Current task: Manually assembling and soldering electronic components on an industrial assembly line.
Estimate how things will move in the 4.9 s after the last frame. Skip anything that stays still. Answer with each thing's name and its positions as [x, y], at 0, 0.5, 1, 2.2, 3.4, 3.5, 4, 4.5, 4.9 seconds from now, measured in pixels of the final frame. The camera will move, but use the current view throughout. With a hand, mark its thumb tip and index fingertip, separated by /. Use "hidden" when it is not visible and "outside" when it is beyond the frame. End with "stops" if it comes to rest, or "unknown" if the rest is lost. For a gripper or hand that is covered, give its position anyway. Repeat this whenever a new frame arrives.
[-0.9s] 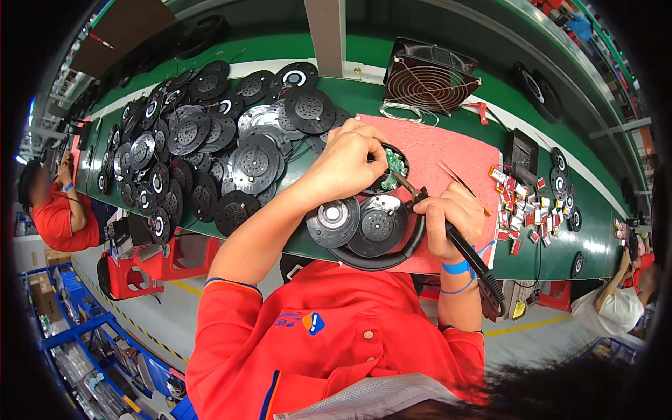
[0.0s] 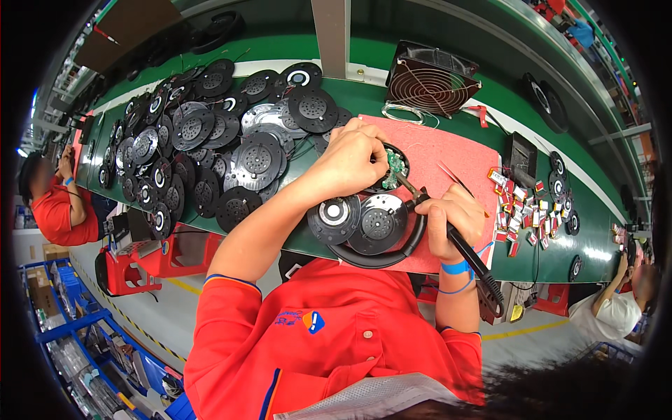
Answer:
black-handled soldering iron: [445, 225] [445, 225] [449, 226] [451, 226] [444, 226] [442, 227] [440, 228] [519, 240] [513, 261]
right hand: [431, 203]/[425, 209] [431, 201]/[424, 206] [435, 203]/[428, 208] [439, 202]/[431, 209] [430, 203]/[424, 210] [430, 204]/[422, 211] [426, 203]/[419, 210] [516, 229]/[512, 216] [500, 248]/[512, 240]

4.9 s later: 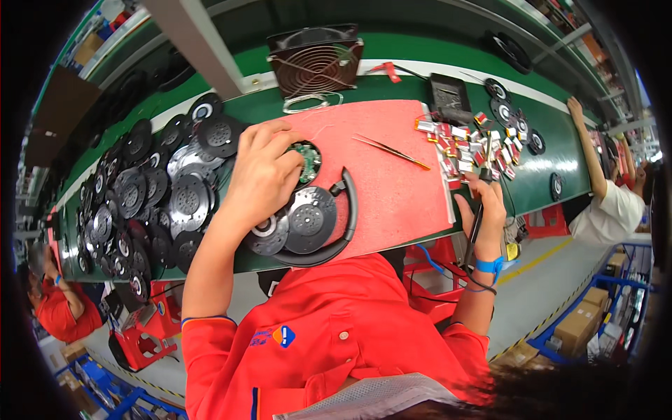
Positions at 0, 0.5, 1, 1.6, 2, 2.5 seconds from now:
black-handled soldering iron: [481, 206] [479, 174] [317, 159] [349, 136] [349, 139] [348, 145]
small silver and red battery: hidden hidden hidden [302, 140] [307, 141] [283, 161]
left hand: [297, 166]/[297, 164] [280, 150]/[278, 145] [301, 165]/[291, 155] [289, 141]/[289, 133] [297, 149]/[300, 142] [295, 158]/[295, 156]
right hand: [463, 197]/[472, 185] [459, 165]/[465, 162] [311, 169]/[290, 154] [318, 152]/[324, 135] [316, 152]/[324, 138] [312, 151]/[317, 138]

